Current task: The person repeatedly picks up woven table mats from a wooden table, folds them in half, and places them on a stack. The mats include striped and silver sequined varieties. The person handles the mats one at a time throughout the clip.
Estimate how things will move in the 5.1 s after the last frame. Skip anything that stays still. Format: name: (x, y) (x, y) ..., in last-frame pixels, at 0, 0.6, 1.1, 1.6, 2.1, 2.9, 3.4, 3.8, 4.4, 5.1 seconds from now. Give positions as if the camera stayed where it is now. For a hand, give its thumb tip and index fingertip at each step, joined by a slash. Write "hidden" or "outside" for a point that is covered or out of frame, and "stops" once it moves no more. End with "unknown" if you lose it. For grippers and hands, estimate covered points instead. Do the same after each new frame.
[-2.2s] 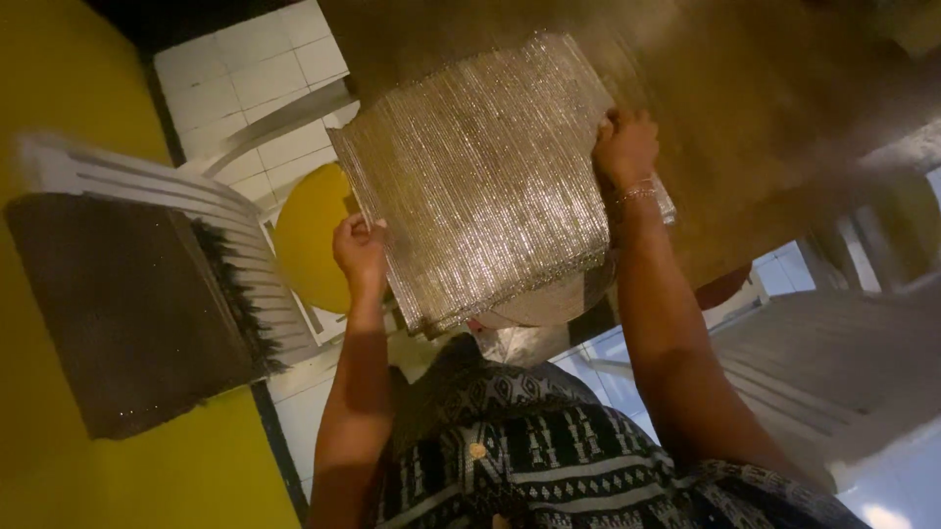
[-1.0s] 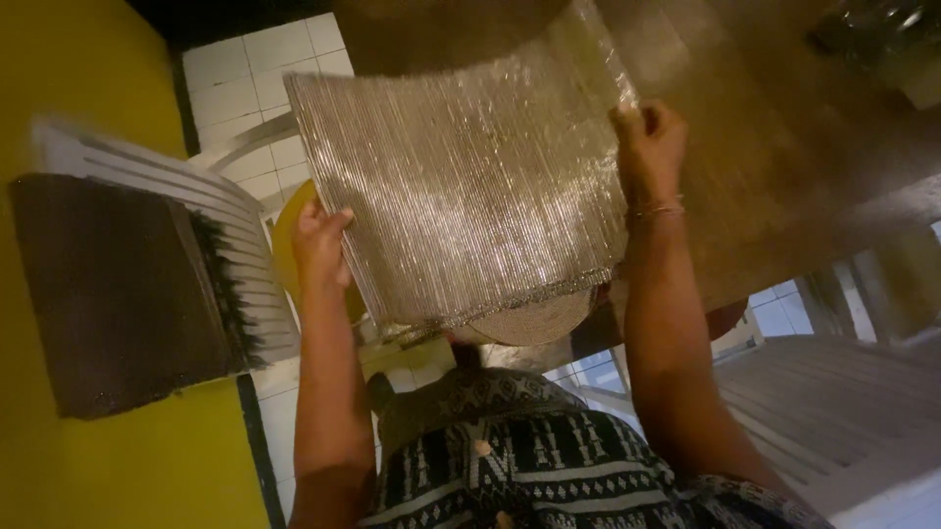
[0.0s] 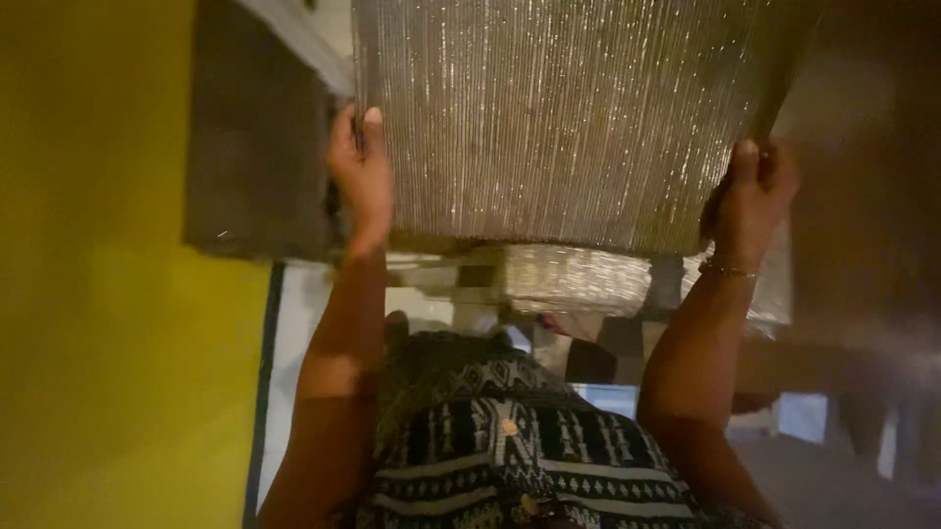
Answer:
silver woven table mat: (559, 118) (371, 135) (331, 138) (331, 138) (331, 138) (331, 138) (331, 138) (331, 138) hidden hidden
silver woven table mat: (581, 279) (581, 279) (581, 279) (581, 279) (622, 198) (674, 179) (729, 124) (609, 113) (377, 141) (342, 118)
left hand: (375, 117)/(365, 104) (229, 128)/(221, 111) (316, 139)/(295, 121) (529, 179)/(527, 161) (515, 178)/(500, 154) (539, 141)/(537, 117) (511, 141)/(507, 139) (414, 111)/(406, 106) (212, 124)/(215, 101) (389, 129)/(383, 111)
right hand: (746, 146)/(760, 144) (554, 175)/(551, 177) (500, 188)/(523, 157) (628, 190)/(646, 173) (742, 207)/(752, 200) (845, 202)/(858, 196) (880, 200)/(894, 189) (776, 163)/(773, 160) (545, 163)/(551, 168) (498, 180)/(517, 146)

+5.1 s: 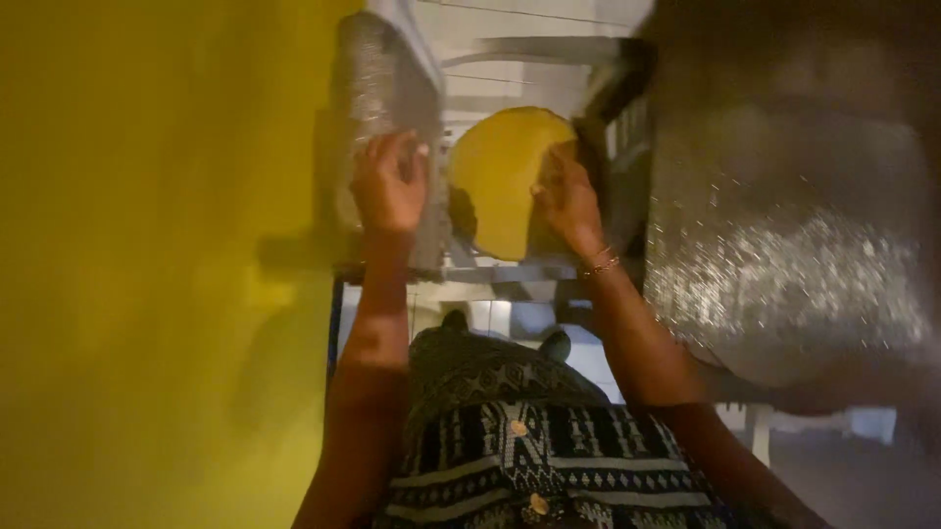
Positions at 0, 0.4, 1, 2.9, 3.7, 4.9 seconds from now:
silver woven table mat: (787, 228) (787, 228) (745, 194) (843, 211) (418, 180) (368, 179)
left hand: (423, 154)/(416, 136) (563, 203)/(554, 185) (551, 195)/(522, 173) (588, 198)/(576, 183) (246, 146)/(243, 131) (582, 210)/(572, 194)
right hand: (535, 191)/(553, 155) (635, 192)/(649, 186) (808, 192)/(817, 191) outside (596, 160)/(602, 157) (686, 202)/(699, 182)

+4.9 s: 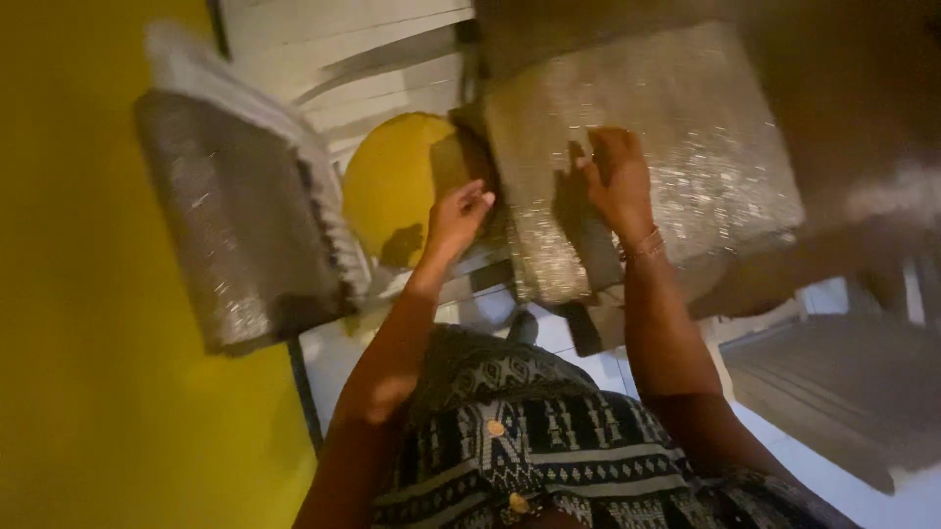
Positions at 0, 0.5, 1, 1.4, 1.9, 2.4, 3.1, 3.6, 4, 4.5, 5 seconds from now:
silver woven table mat: (647, 159) (606, 144) (599, 155) (701, 103) (583, 123) (391, 174) (243, 238) stops
silver woven table mat: hidden hidden hidden (674, 182) (674, 182) (674, 182) (674, 182) (674, 182) (674, 182) (607, 156) (591, 171)
left hand: (490, 198)/(479, 184) (467, 183)/(445, 168) (434, 176)/(429, 167) (406, 121)/(390, 102) (382, 151)/(368, 134) (240, 176)/(220, 160) (198, 224)/(165, 211) (379, 178)/(377, 174) (484, 198)/(481, 190) (475, 189)/(446, 175) (455, 194)/(443, 178)
right hand: (578, 164)/(585, 140) (711, 124)/(711, 123) (728, 116)/(735, 111) (872, 57)/(907, 35) (779, 75)/(788, 55) (621, 101)/(623, 96) (451, 182)/(450, 142) (459, 186)/(466, 150) (566, 172)/(574, 149) (701, 139)/(710, 128) (704, 136)/(707, 139)

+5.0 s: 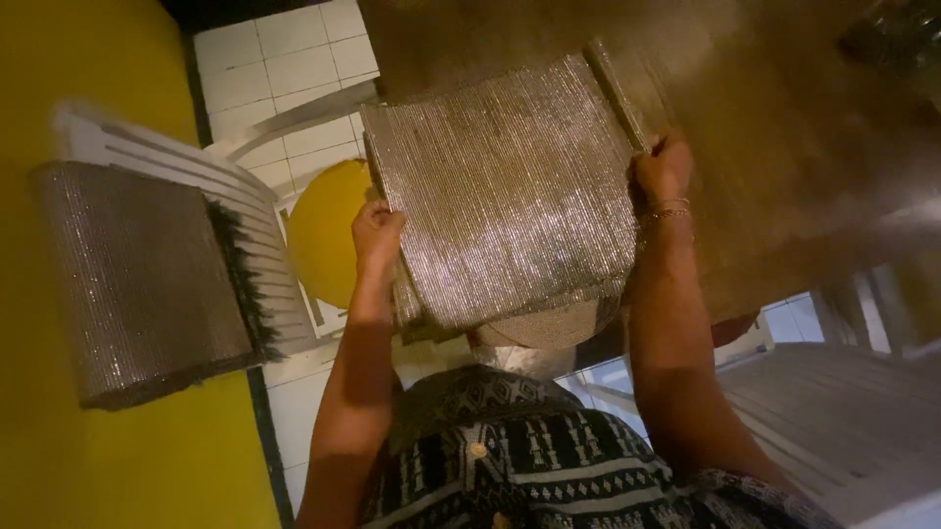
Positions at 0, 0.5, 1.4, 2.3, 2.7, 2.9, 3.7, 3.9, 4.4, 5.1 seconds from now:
silver woven table mat: (512, 191) (519, 162) (414, 144) (180, 253) (194, 269) stops
silver woven table mat: hidden hidden (571, 183) (571, 183) (571, 183) (571, 183) (571, 183) (547, 175) (545, 183) (602, 139)
left hand: (401, 219)/(390, 204) (392, 185)/(371, 164) (278, 190)/(268, 176) (85, 268)/(69, 258) (213, 237)/(190, 220) (306, 220)/(294, 206) (449, 212)/(433, 210) (438, 207)/(413, 203) (426, 212)/(413, 207) (404, 167)/(377, 151)
right hand: (640, 154)/(646, 156) (697, 119)/(712, 109) (649, 102)/(648, 96) (397, 193)/(399, 195) (401, 213)/(405, 171) (400, 214)/(401, 167) (614, 169)/(625, 147) (657, 149)/(664, 144) (665, 150)/(677, 145) (774, 112)/(796, 89)

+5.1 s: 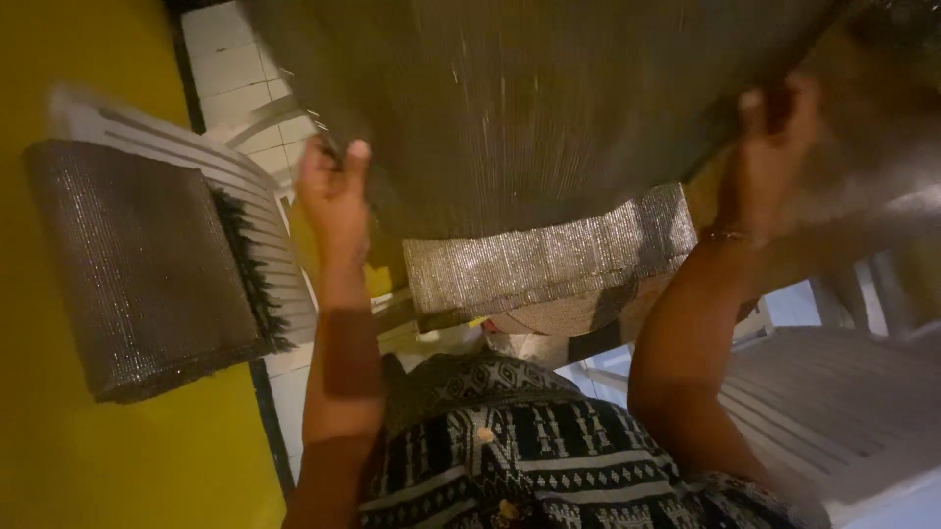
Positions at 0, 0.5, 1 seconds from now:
silver woven table mat: (544, 106) (410, 148) (248, 226)
left hand: (366, 149)/(339, 133) (290, 181)/(289, 174) (211, 245)/(207, 238)
right hand: (744, 100)/(766, 76) (643, 113)/(641, 110) (514, 153)/(517, 148)

